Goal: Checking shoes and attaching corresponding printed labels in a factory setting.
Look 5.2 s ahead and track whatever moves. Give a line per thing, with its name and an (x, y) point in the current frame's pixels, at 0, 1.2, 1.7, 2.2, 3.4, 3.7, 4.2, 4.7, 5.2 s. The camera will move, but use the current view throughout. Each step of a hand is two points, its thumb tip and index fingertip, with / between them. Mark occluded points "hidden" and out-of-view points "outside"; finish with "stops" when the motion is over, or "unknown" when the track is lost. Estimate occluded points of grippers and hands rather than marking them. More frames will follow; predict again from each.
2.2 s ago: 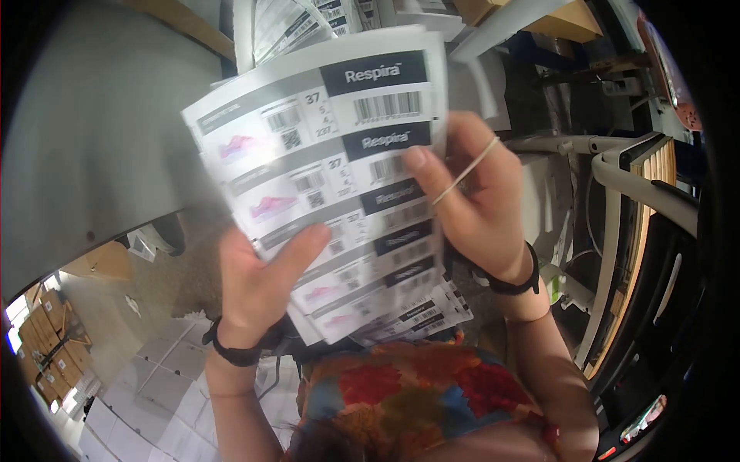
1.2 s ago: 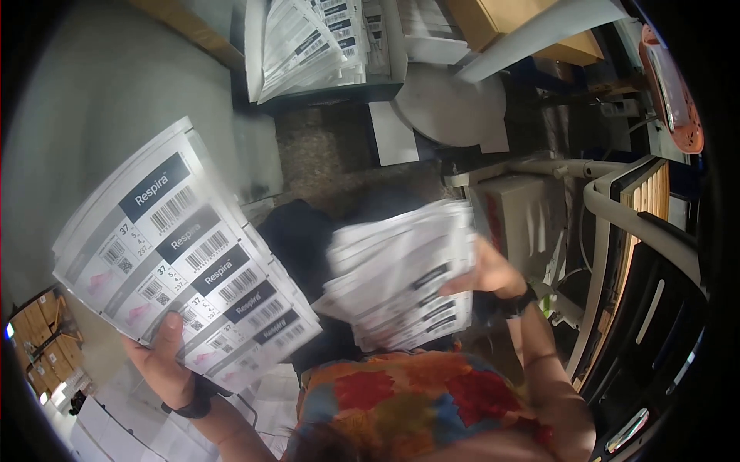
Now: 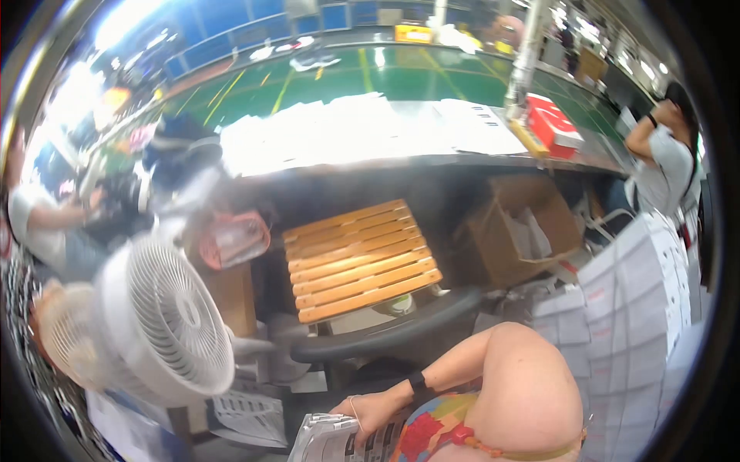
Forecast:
thick stack of label sheets: (335, 441) (649, 131) (581, 126) (564, 120) stops
rubber band: (354, 411) (611, 123) hidden hidden hidden hidden hidden hidden hidden
black striped sneaker (left shoe): hidden (324, 53) (324, 53) (324, 53) (324, 53) (329, 70) (357, 46) (353, 92) (365, 114)
black striped sneaker (right shoe): hidden (342, 50) (342, 50) (342, 50) (342, 50) (350, 63) (368, 61) (388, 88) (397, 112)
left hand: (347, 435)/(321, 426) (609, 119)/(597, 110) (449, 97)/(450, 106) (391, 129)/(388, 145) (329, 58)/(326, 42) (348, 54)/(336, 42) (356, 59)/(357, 54) (357, 90)/(363, 91) (363, 124)/(366, 104)
right hand: (363, 449)/(328, 434) (663, 160)/(645, 131) (589, 125)/(583, 123) (579, 128)/(586, 125) (496, 359)/(499, 361) (488, 328)/(493, 334) (519, 329)/(525, 339) (429, 105)/(434, 89) (401, 126)/(401, 106)

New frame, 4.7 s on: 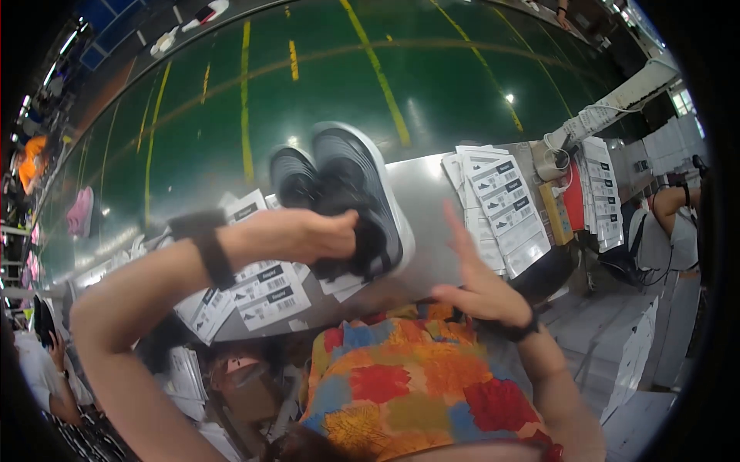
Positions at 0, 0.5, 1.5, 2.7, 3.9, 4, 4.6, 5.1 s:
black striped sneaker (left shoe): (303, 202) (331, 241) (328, 230) (287, 113) (336, 103) stops
black striped sneaker (right shoe): (364, 196) (380, 236) (375, 219) (337, 100) (384, 93) stops
printed barcode label: (512, 219) (512, 219) (512, 219) (512, 219) (516, 232) (516, 232) (517, 228) (591, 243)
left hand: (310, 216)/(321, 215) (335, 279)/(334, 251) (336, 278)/(341, 239) (267, 117)/(264, 92) (465, 222)/(477, 205) (465, 222)/(477, 206) (462, 224)/(477, 203) (478, 229)/(486, 202)
right hand: (439, 283)/(448, 218) (391, 276)/(391, 249) (390, 262)/(383, 236) (360, 121)/(359, 104) (484, 236)/(492, 228) (483, 236)/(491, 228) (491, 231)/(494, 227) (591, 257)/(589, 253)

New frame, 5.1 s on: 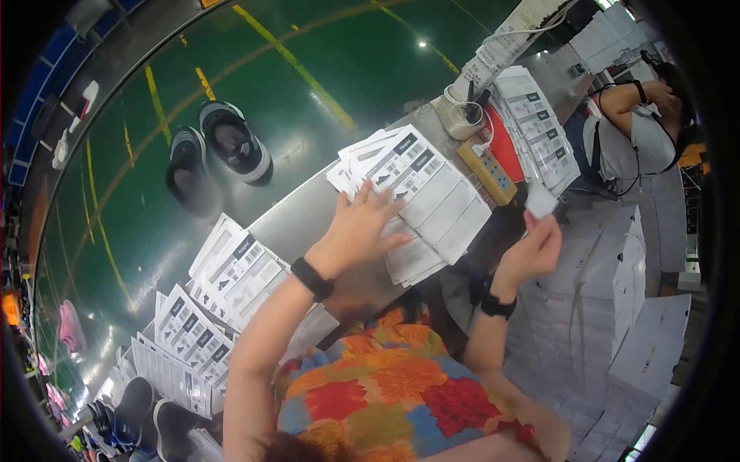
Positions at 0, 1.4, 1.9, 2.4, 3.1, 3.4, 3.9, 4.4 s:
black sneaker with blue lining (left shoe): hidden outside outside outside (166, 373) (245, 317) (250, 318) (229, 329)
black sneaker with blue lining (right shoe): hidden outside outside outside (163, 334) (282, 318) (285, 306) (270, 307)
printed barcode label: (540, 201) (279, 73) stops
left hand: (396, 235)/(397, 199) (155, 459)/(147, 456) outside outside (185, 406)/(183, 401) (248, 353)/(254, 342) (255, 347)/(233, 332) (195, 287)/(190, 283)
right hand: (544, 219)/(541, 213) (353, 88)/(366, 57) (327, 149)/(320, 117) (318, 164)/(303, 132) (235, 399)/(189, 273) (288, 347)/(264, 295) (298, 326)/(283, 313) (226, 258)/(232, 251)

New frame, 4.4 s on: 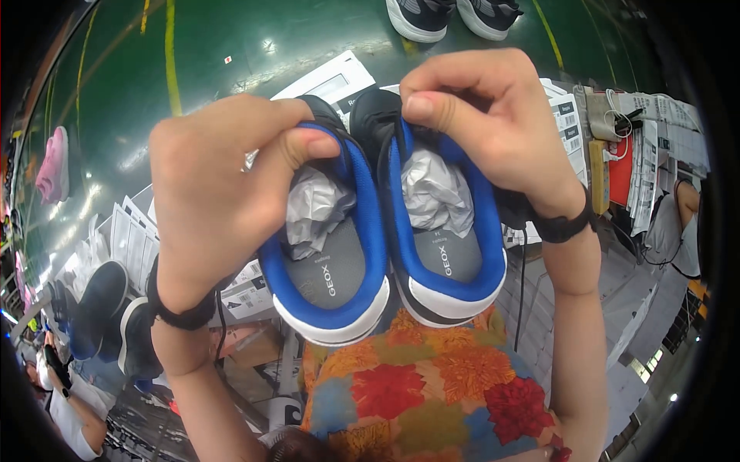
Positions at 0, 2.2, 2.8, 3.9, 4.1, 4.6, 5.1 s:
black sneaker with blue lining (left shoe): (321, 231) (319, 157) (319, 157) (289, 154) (319, 142) (690, 203) (679, 173)
black sneaker with blue lining (right shoe): (434, 219) (392, 121) (392, 121) (386, 145) (405, 161) (682, 244) (676, 209)
printed barcode label: (199, 281) (199, 281) (201, 284) (375, 173) (382, 154) hidden (691, 212)
left hand: (307, 137)/(300, 126) (263, 264)/(238, 225) (212, 286)/(178, 263) (376, 246)/(356, 200) (371, 228)/(340, 195) (655, 256)/(670, 221) (646, 198)/(659, 186)
right hand: (403, 110)/(408, 105) (467, 179)/(453, 138) (209, 267)/(191, 257) (384, 148)/(436, 81) (550, 201)/(596, 154) (512, 309)/(513, 305) (495, 355)/(465, 352)

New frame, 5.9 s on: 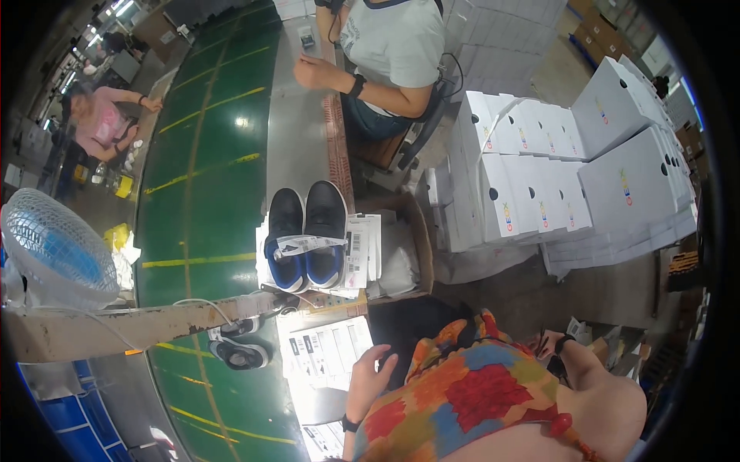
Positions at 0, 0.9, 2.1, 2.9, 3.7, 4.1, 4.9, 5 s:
left hand: (396, 356)/(387, 346) (574, 297)/(571, 293) (507, 410)/(512, 412) (522, 413)/(520, 416) (514, 413)/(523, 420) (523, 413)/(532, 417) (520, 412)/(516, 416) (520, 412)/(516, 417)
right hand: (531, 357)/(523, 351) (513, 397)/(506, 394) (499, 418)/(498, 412) (500, 430)/(499, 426) (520, 419)/(519, 422) (510, 423)/(513, 424) (502, 425)/(492, 428) (504, 424)/(493, 427)

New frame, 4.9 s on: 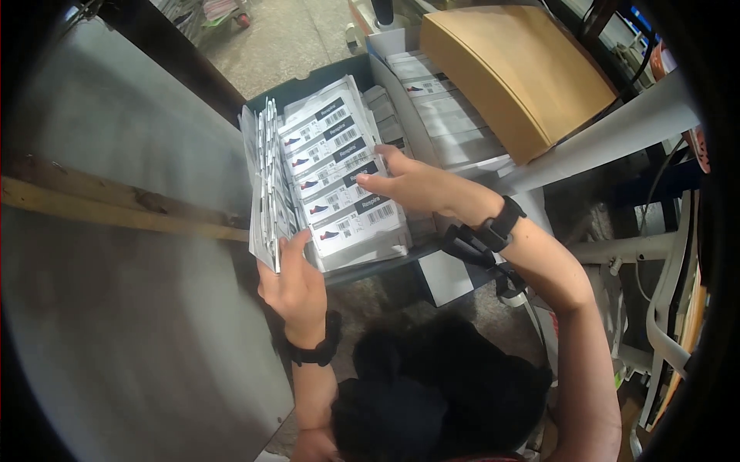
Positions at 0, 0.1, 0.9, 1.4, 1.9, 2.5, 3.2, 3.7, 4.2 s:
loose bundle of label sheets: (268, 185) (273, 185) (271, 176) (268, 180) (264, 185) (285, 181) (260, 182) (263, 176) (267, 173)
bundle of label sheets with purple shoe pictures: (341, 173) (344, 174) (306, 174) (319, 177) (320, 178) (313, 181) (286, 176) (292, 176) (299, 176)
bundle of label sheets with blue shoe pictures: hidden hidden (362, 152) (362, 152) (362, 152) (362, 152) (353, 169) (355, 169) (337, 157)
left hand: (287, 244)/(302, 231) (287, 244)/(299, 222) (326, 227)/(291, 202) (290, 234)/(282, 211) (285, 241)/(288, 214) (371, 259)/(323, 205) (308, 245)/(287, 213) (310, 238)/(278, 214) (304, 246)/(269, 214)
right hand: (357, 182)/(373, 154) (350, 185)/(369, 159) (280, 160)/(274, 169) (335, 221)/(351, 204) (329, 204)/(351, 187) (283, 100)/(306, 92) (371, 163)/(383, 163) (354, 153)/(379, 144) (316, 136)/(322, 155)

